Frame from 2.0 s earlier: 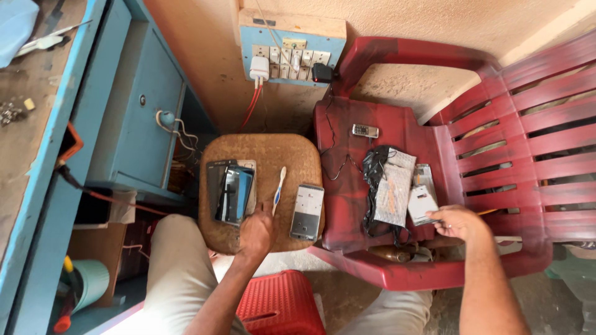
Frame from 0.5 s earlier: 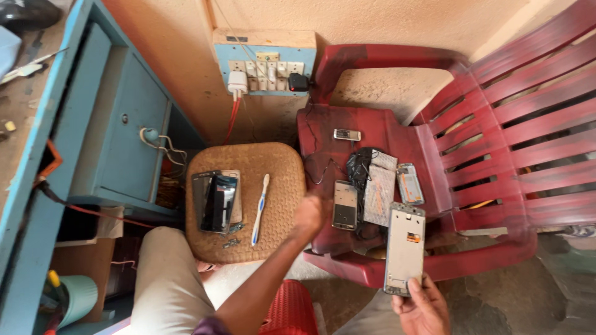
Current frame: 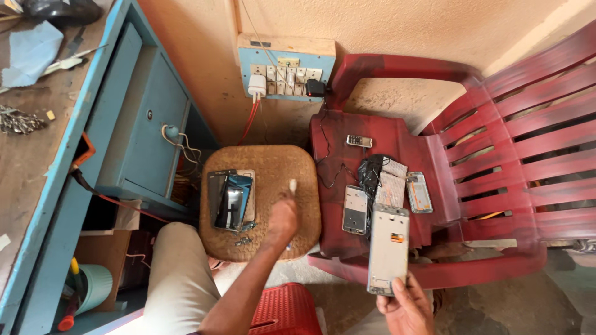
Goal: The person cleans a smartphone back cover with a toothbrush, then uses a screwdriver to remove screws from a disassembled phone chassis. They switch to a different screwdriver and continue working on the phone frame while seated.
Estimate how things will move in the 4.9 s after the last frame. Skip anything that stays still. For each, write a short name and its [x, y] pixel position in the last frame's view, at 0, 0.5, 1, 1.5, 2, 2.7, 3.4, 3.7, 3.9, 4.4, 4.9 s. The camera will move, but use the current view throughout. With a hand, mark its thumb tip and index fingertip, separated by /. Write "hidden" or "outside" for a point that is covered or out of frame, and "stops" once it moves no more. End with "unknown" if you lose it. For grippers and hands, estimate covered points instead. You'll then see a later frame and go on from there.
silver phone chassis with orange connector: [388, 250] [382, 255] [307, 228] [283, 232] [279, 226] [282, 224] [280, 220] [280, 219] [279, 219] [278, 221] [275, 236]
white and blue toothbrush: [292, 197] [275, 154] [259, 173] stops
left hand: [289, 207]/[288, 194] [273, 165]/[271, 157] [298, 222]/[296, 216] [286, 226]/[291, 221] [282, 220]/[286, 212] [284, 220]/[289, 212] [283, 216]/[286, 209] [283, 216]/[286, 210] [283, 216]/[287, 209] [281, 219]/[281, 209] [276, 241]/[279, 237]
right hand: [400, 283]/[391, 271] [389, 286]/[381, 276] [313, 255]/[309, 252] [303, 260]/[295, 255] [300, 256]/[296, 246] [300, 260]/[297, 246] [302, 259]/[300, 241] [302, 259]/[301, 241] [302, 259]/[301, 241] [311, 252]/[307, 239] [306, 231]/[307, 221]

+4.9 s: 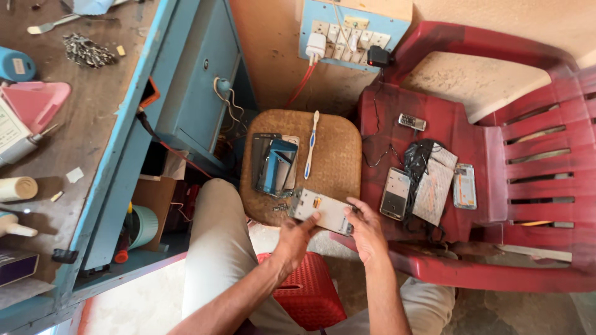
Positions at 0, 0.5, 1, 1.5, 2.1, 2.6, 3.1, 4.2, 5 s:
silver phone chassis with orange connector: [322, 210] [323, 196] [325, 188] stops
small silver screwdriver: [22, 147] [22, 147] [22, 147] [22, 147] [22, 147] [22, 147] [22, 147] [371, 166] [366, 185]
left hand: [317, 215]/[319, 211] [317, 229]/[316, 219] [303, 228]/[310, 220] [307, 211]/[312, 203] [315, 233]/[314, 224] [341, 237]/[342, 235] [330, 231]/[333, 229] [320, 201]/[320, 192] [333, 210]/[325, 178]
right hand: [346, 208]/[347, 199] [339, 187]/[344, 178] [372, 209]/[368, 199] [346, 252]/[346, 242] [342, 252]/[344, 243] [316, 223]/[316, 213] [95, 191]/[87, 181] [363, 172]/[375, 156] [362, 187]/[372, 181]

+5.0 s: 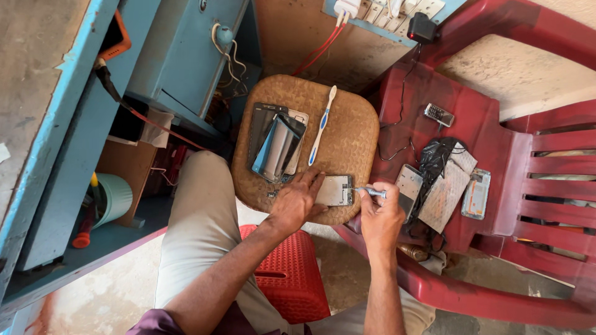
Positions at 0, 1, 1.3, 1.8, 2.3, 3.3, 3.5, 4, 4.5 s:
silver phone chassis with orange connector: [328, 190] [328, 190] [328, 190] [328, 190] [328, 190] [325, 194] [327, 199] [321, 261] [285, 287]
small silver screwdriver: [369, 191] [360, 188] [365, 199] [363, 199] [356, 194] [379, 213] [378, 223] [350, 238] [351, 269]
left hand: [324, 210]/[321, 171] [325, 207]/[325, 171] [324, 207]/[325, 171] [325, 206]/[324, 171] [324, 207]/[325, 173] [324, 212]/[323, 171] [325, 213]/[322, 172] [333, 240]/[321, 215] [301, 239]/[334, 215]
right hand: [363, 191]/[376, 185] [353, 188]/[362, 183] [357, 198]/[366, 196] [355, 199]/[364, 197] [348, 194]/[361, 194] [377, 218]/[385, 216] [378, 229]/[383, 223] [348, 243]/[346, 229] [345, 270]/[354, 252]

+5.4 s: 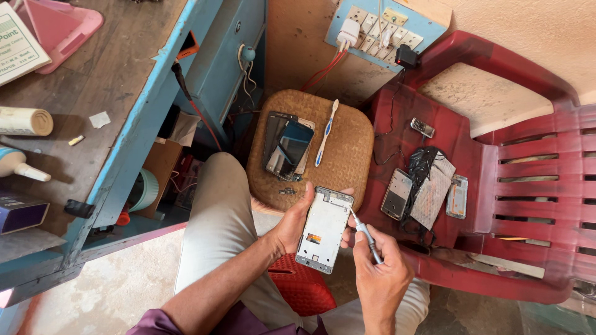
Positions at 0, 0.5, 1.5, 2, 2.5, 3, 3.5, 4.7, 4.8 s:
small silver screwdriver: [366, 236] [365, 237] [364, 238] [367, 237] [370, 234] [366, 221] [364, 218] [370, 213] [368, 213]
left hand: [308, 182]/[354, 190] [308, 182]/[354, 191] [311, 183]/[355, 192] [315, 184]/[356, 194] [319, 189]/[356, 199] [324, 197]/[348, 203] [321, 194]/[345, 199] [318, 188]/[350, 198] [319, 188]/[350, 198]
right hand: [362, 236]/[371, 228] [360, 236]/[366, 228] [359, 237]/[364, 228] [361, 234]/[367, 226] [363, 231]/[375, 223] [361, 217]/[368, 224] [357, 218]/[361, 211] [362, 209]/[374, 197] [361, 213]/[368, 195]

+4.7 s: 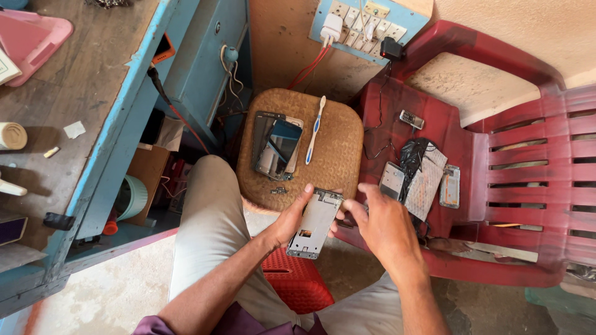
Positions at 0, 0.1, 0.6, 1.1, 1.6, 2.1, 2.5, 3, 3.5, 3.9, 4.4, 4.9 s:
small silver screwdriver: [359, 206] [357, 206] [357, 206] [361, 208] [359, 207] [354, 206] [351, 206] [347, 205] [349, 206] [349, 205] [344, 203] [345, 203]
left hand: [308, 184]/[341, 193] [308, 184]/[340, 192] [308, 185]/[340, 195] [305, 181]/[340, 191] [305, 181]/[341, 191] [305, 181]/[341, 191] [305, 182]/[340, 199] [307, 185]/[339, 201] [307, 184]/[339, 196] [305, 182]/[340, 199] [306, 182]/[338, 210] [304, 181]/[339, 206]
right hand: [351, 202]/[362, 190] [350, 206]/[356, 188] [350, 204]/[361, 190] [356, 209]/[361, 204] [353, 208]/[359, 202] [348, 207]/[353, 200] [344, 208]/[348, 198] [344, 206]/[344, 196] [346, 210]/[346, 198] [343, 209]/[345, 198] [338, 207]/[339, 195] [341, 208]/[340, 197]

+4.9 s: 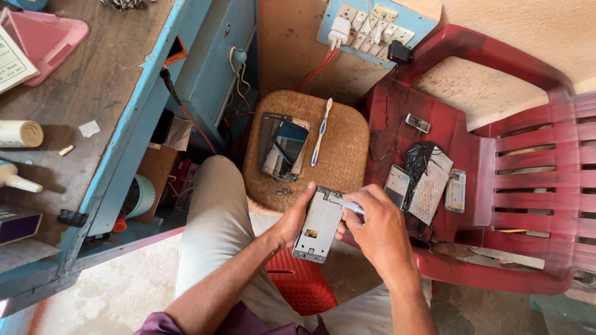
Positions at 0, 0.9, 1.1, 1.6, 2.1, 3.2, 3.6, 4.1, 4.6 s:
silver phone chassis with orange connector: [319, 224] [316, 212] [317, 213] [318, 217] [321, 221] [322, 221] [321, 223] [322, 225] [321, 216]
small silver screwdriver: [351, 205] [353, 263] [357, 260] [361, 238] [361, 223] [360, 219] [362, 220] [368, 218] hidden
left hand: [311, 182]/[345, 208] [303, 171]/[339, 189] [303, 172]/[340, 190] [306, 175]/[342, 198] [310, 179]/[343, 204] [311, 180]/[345, 203] [311, 180]/[346, 204] [313, 181]/[347, 201] [308, 174]/[344, 191]
right hand: [347, 209]/[346, 198] [348, 263]/[353, 253] [353, 260]/[358, 251] [356, 239]/[364, 228] [355, 221]/[359, 211] [356, 217]/[361, 207] [358, 218]/[363, 209] [368, 217]/[372, 212] [349, 186]/[350, 183]

